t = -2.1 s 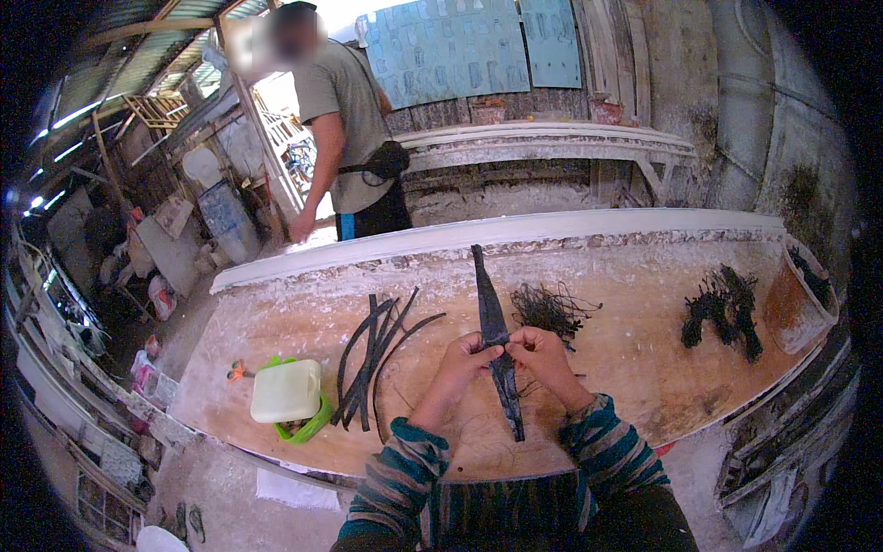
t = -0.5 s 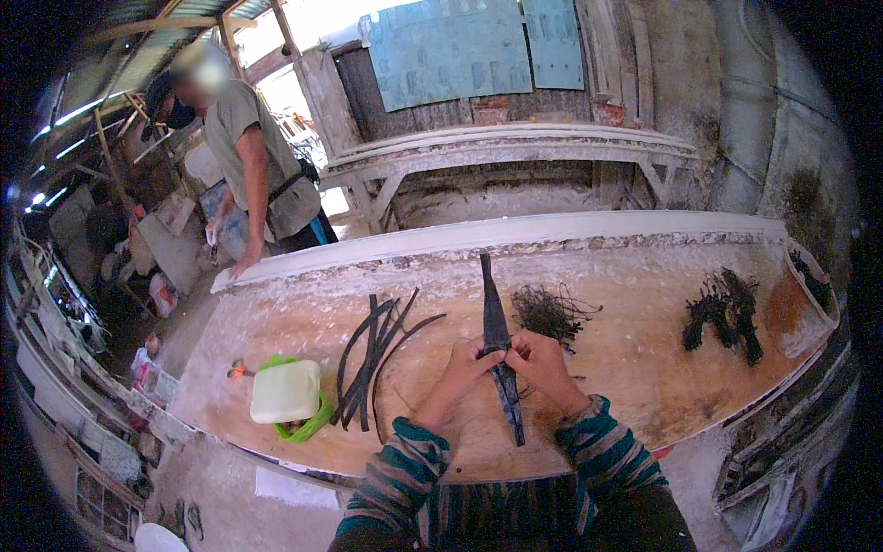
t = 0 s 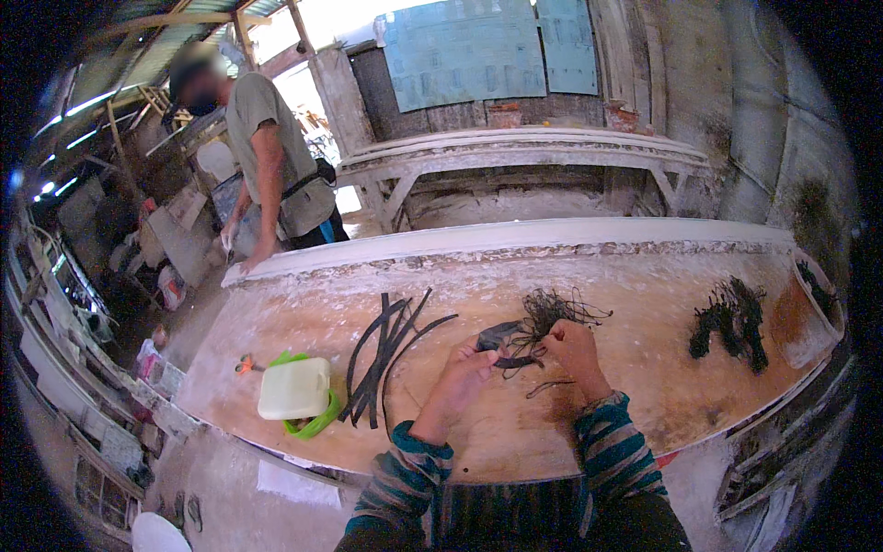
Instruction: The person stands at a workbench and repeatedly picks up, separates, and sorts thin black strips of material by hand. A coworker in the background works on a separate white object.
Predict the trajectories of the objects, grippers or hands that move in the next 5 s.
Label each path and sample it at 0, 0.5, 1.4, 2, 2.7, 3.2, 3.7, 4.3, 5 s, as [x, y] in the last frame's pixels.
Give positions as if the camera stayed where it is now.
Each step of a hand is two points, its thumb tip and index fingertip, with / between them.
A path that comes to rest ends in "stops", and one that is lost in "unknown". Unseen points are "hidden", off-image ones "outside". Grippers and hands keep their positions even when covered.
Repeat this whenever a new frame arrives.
black rubber strip: [494, 345] [578, 446] [519, 427] [506, 349] [512, 344] [520, 346] [518, 346] [503, 351] [417, 325]
left hand: [492, 356]/[501, 343] [578, 485]/[592, 452] [554, 445]/[538, 427] [515, 355]/[515, 340] [515, 349]/[511, 350] [519, 356]/[525, 353] [521, 354]/[529, 342] [494, 335]/[498, 329] [384, 311]/[390, 309]
right hand: [548, 338]/[554, 340] [574, 326]/[581, 326] [556, 332]/[564, 332] [520, 350]/[518, 349] [520, 351]/[527, 355] [524, 356]/[530, 357] [527, 351]/[532, 353] [541, 344]/[546, 346] [566, 330]/[574, 331]

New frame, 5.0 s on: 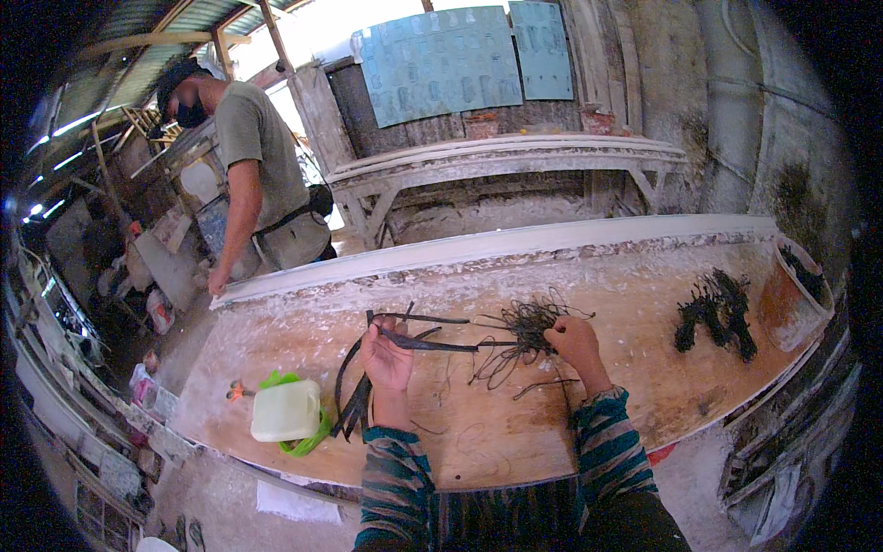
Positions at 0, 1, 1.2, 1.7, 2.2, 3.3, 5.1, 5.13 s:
black rubber strip: [400, 338] [458, 336] [479, 346] [500, 353] [503, 352] [444, 344] [504, 360] [504, 362]
left hand: [367, 327]/[373, 324] [457, 335]/[456, 334] [480, 346]/[480, 339] [501, 357]/[499, 356] [502, 356]/[499, 360] [411, 332]/[418, 327] [501, 359]/[500, 361] [502, 360]/[501, 362]
right hand: [549, 333]/[557, 334] [527, 349]/[529, 343] [518, 344]/[519, 341] [509, 358]/[510, 358] [509, 356]/[514, 358] [525, 351]/[533, 351] [507, 362]/[514, 362] [507, 363]/[515, 363]

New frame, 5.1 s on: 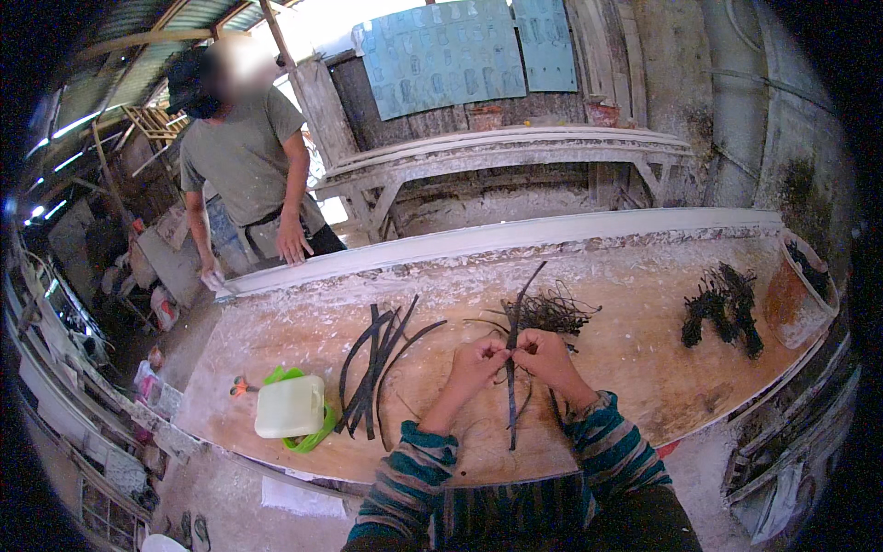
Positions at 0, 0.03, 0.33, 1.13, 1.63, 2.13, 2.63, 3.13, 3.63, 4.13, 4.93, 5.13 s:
black rubber strip: [510, 352] [510, 354] [514, 345] [455, 319] [415, 305] [470, 329] [494, 340] [459, 323] [444, 322] [513, 329] [518, 339] [522, 335]
left hand: [507, 351]/[507, 352] [508, 352]/[508, 354] [511, 351]/[512, 354] [431, 315]/[434, 321] [413, 312]/[417, 321] [480, 335]/[470, 341] [500, 343]/[501, 341] [442, 316]/[452, 312] [435, 317]/[442, 307] [497, 337]/[507, 339] [502, 347]/[507, 353] [501, 344]/[507, 345]
right hand: [513, 353]/[520, 353] [514, 354]/[522, 355] [517, 349]/[525, 351] [569, 299]/[563, 312] [604, 290]/[599, 299] [555, 313]/[559, 313] [509, 357]/[504, 351] [512, 352]/[509, 339] [524, 338]/[516, 333] [531, 324]/[526, 318] [540, 313]/[536, 311] [548, 308]/[546, 308]

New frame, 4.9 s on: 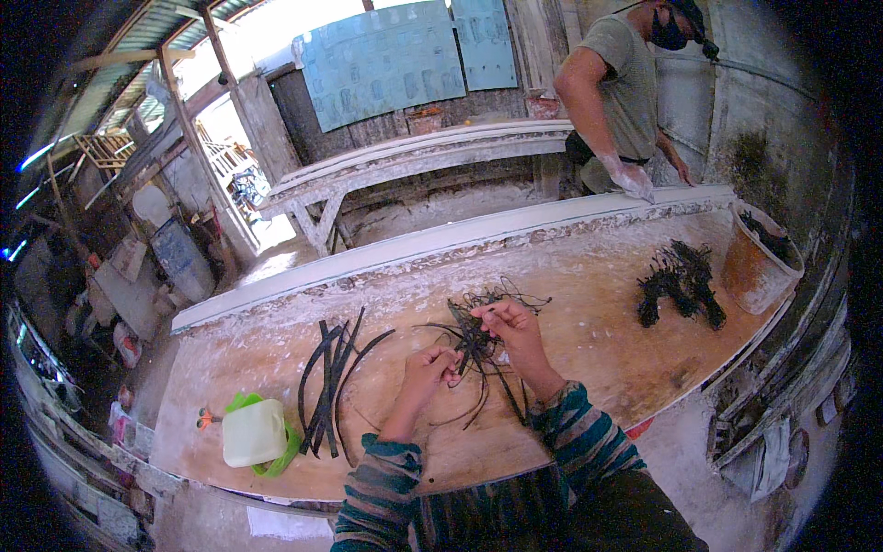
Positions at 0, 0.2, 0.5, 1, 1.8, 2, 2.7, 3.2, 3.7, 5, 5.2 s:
black rubber strip: [469, 342] [472, 338] [489, 326] [481, 327] [489, 326] [488, 327] [486, 328] [486, 328] [485, 327] [475, 345] [472, 349]
left hand: [454, 353]/[460, 357] [453, 350]/[460, 349] [398, 353]/[378, 329] [293, 442]/[255, 402] [274, 461]/[259, 402] [269, 429]/[249, 388] [264, 401]/[248, 390] [255, 411]/[237, 399] [277, 409]/[243, 393] [475, 338]/[475, 320] [477, 345]/[477, 332]
right hand: [487, 314]/[483, 313] [495, 308]/[493, 309] [503, 304]/[502, 302] [495, 304]/[495, 304] [498, 305]/[498, 301] [497, 305]/[497, 303] [494, 305]/[495, 303] [494, 306]/[494, 304] [494, 305]/[493, 303] [480, 321]/[481, 318] [480, 322]/[481, 320]

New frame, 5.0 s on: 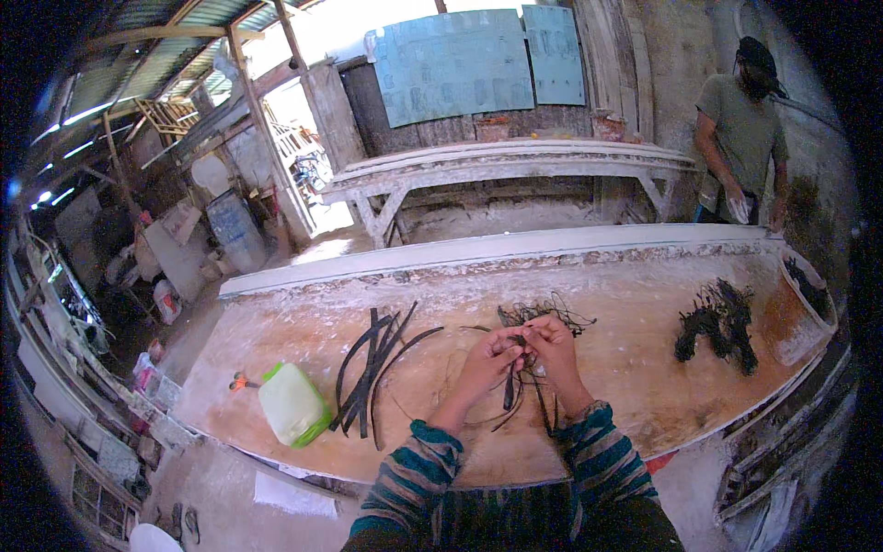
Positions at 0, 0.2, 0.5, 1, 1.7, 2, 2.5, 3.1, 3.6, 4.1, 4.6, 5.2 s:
black rubber strip: [516, 352] [513, 356] [515, 354] [516, 348] [500, 332] [498, 331] [496, 334] [494, 329] [504, 348] stops
left hand: [518, 346]/[520, 328] [518, 353]/[520, 340] [517, 354]/[519, 349] [509, 346]/[507, 340] [499, 339]/[506, 342] [497, 338]/[500, 339] [496, 343]/[493, 342] [494, 354]/[490, 346] [500, 346]/[494, 333] [504, 349]/[500, 342] stops
right hand: [525, 330]/[526, 327] [525, 331]/[525, 329] [532, 325]/[535, 320] [536, 324]/[536, 319] [510, 349]/[510, 342] [511, 346]/[508, 344] [514, 342]/[512, 343] [512, 359]/[505, 353] [515, 347]/[514, 344] [514, 341]/[515, 342] [517, 339]/[516, 340] [512, 346]/[511, 341]

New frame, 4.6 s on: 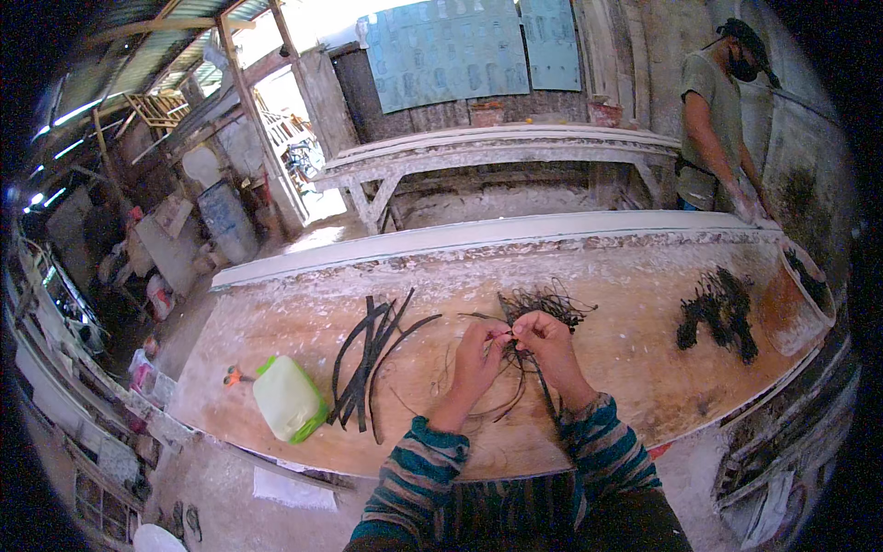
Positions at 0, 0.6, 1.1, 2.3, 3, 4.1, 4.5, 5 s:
left hand: [506, 336]/[502, 331] [502, 337]/[504, 327] [509, 329]/[505, 321] [504, 331]/[504, 329] [510, 337]/[510, 328] [508, 335]/[510, 329] [502, 332]/[501, 329] [493, 323]/[490, 316]

